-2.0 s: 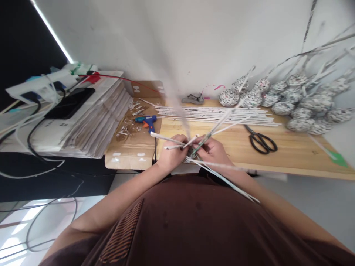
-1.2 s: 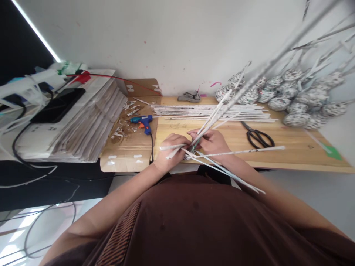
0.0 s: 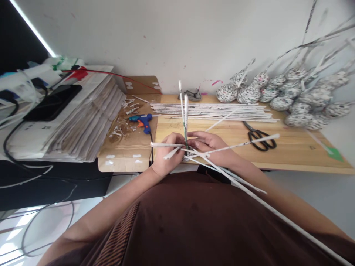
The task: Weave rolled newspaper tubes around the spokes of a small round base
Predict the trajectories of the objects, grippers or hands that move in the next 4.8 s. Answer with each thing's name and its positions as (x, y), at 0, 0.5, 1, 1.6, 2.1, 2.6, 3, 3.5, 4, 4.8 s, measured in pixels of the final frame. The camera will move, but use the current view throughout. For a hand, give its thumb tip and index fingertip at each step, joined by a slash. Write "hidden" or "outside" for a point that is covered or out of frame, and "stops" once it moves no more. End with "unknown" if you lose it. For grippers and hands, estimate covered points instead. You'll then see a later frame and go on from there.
left hand: (182, 146)/(183, 141) (183, 146)/(185, 146) (183, 147)/(184, 146) (181, 151)/(188, 146) (185, 158)/(189, 148) (185, 149)/(188, 146) (185, 149)/(186, 151) (188, 147)/(187, 149) (188, 149)/(187, 152) (186, 151)/(186, 152)
right hand: (191, 144)/(185, 136) (192, 152)/(188, 140) (193, 148)/(187, 148) (194, 147)/(189, 149) (193, 148)/(189, 149) (193, 147)/(191, 149) (195, 148)/(191, 149) (195, 148)/(192, 149) (192, 148)/(198, 147) (193, 158)/(195, 156)

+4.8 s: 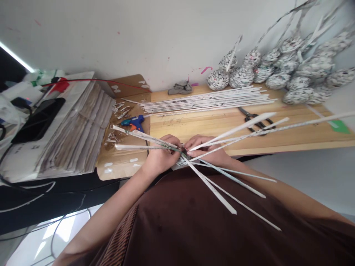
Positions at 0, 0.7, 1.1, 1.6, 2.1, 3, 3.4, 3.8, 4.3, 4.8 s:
left hand: (181, 148)/(181, 149) (177, 145)/(179, 146) (175, 144)/(179, 143) (178, 144)/(183, 145) (180, 146)/(184, 145) (183, 148)/(186, 148) (183, 148)/(186, 149) (181, 147)/(180, 146) stops
right hand: (188, 154)/(190, 152) (193, 143)/(193, 150) (187, 147)/(185, 142) (186, 143)/(184, 142) (185, 147)/(183, 142) (190, 145)/(187, 147) (188, 148)/(186, 146) (185, 146)/(185, 145) (187, 154)/(185, 153) (187, 146)/(187, 142)

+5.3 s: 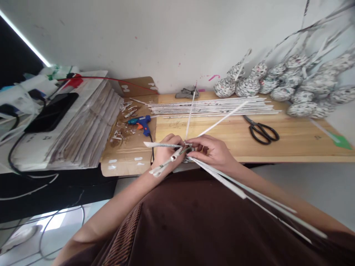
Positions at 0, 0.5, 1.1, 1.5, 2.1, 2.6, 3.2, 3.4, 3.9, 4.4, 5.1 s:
left hand: (185, 146)/(183, 150) (185, 146)/(187, 146) (186, 146)/(187, 147) (186, 146)/(190, 147) (186, 147)/(188, 147) (185, 146)/(188, 146) (185, 146)/(186, 144) (186, 147)/(187, 147) (185, 147)/(189, 149) (184, 147)/(187, 147) (187, 147)/(189, 149)
right hand: (189, 154)/(187, 144) (193, 153)/(191, 149) (197, 153)/(190, 145) (193, 145)/(192, 145) (187, 145)/(189, 139) (194, 150)/(189, 145) (193, 151)/(192, 142) (193, 151)/(193, 147) (192, 148)/(197, 144) (199, 152)/(201, 154) (193, 145)/(192, 144)

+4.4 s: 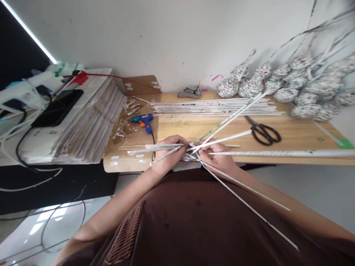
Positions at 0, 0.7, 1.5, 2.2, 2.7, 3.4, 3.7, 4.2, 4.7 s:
left hand: (185, 145)/(188, 145) (188, 146)/(190, 148) (185, 146)/(190, 146) (187, 147)/(191, 150) (187, 147)/(190, 149) (188, 151)/(190, 151) (187, 153)/(191, 151) (184, 148)/(186, 150) (185, 147)/(188, 148)
right hand: (200, 151)/(202, 153) (194, 144)/(193, 143) (196, 144)/(191, 145) (193, 141)/(187, 140) (197, 156)/(185, 150) (196, 145)/(192, 146) (196, 143)/(193, 145) (197, 157)/(190, 154) (195, 150)/(194, 151)

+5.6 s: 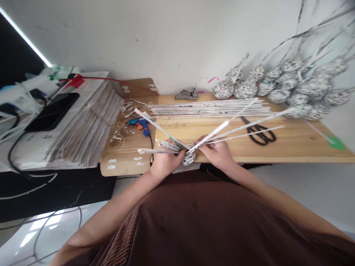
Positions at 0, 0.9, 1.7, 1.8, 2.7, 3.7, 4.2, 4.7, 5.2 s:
right hand: (195, 144)/(198, 144) (190, 154)/(190, 151) (196, 149)/(194, 148) (195, 149)/(192, 146) (191, 145)/(195, 140) (192, 146)/(192, 141) (193, 150)/(190, 150) (191, 146)/(192, 146) (190, 148)/(190, 144)

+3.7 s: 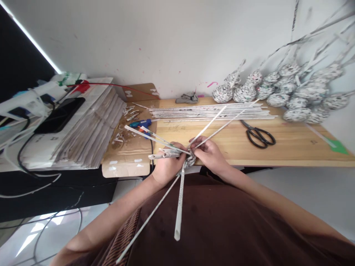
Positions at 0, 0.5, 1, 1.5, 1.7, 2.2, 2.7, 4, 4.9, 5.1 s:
right hand: (191, 149)/(191, 143) (191, 152)/(188, 152) (190, 148)/(191, 149) (188, 150)/(189, 146) (190, 153)/(189, 151) (195, 156)/(192, 158) (197, 157)/(193, 158) (189, 141)/(190, 145) (191, 148)/(190, 147) (193, 144)/(195, 148)

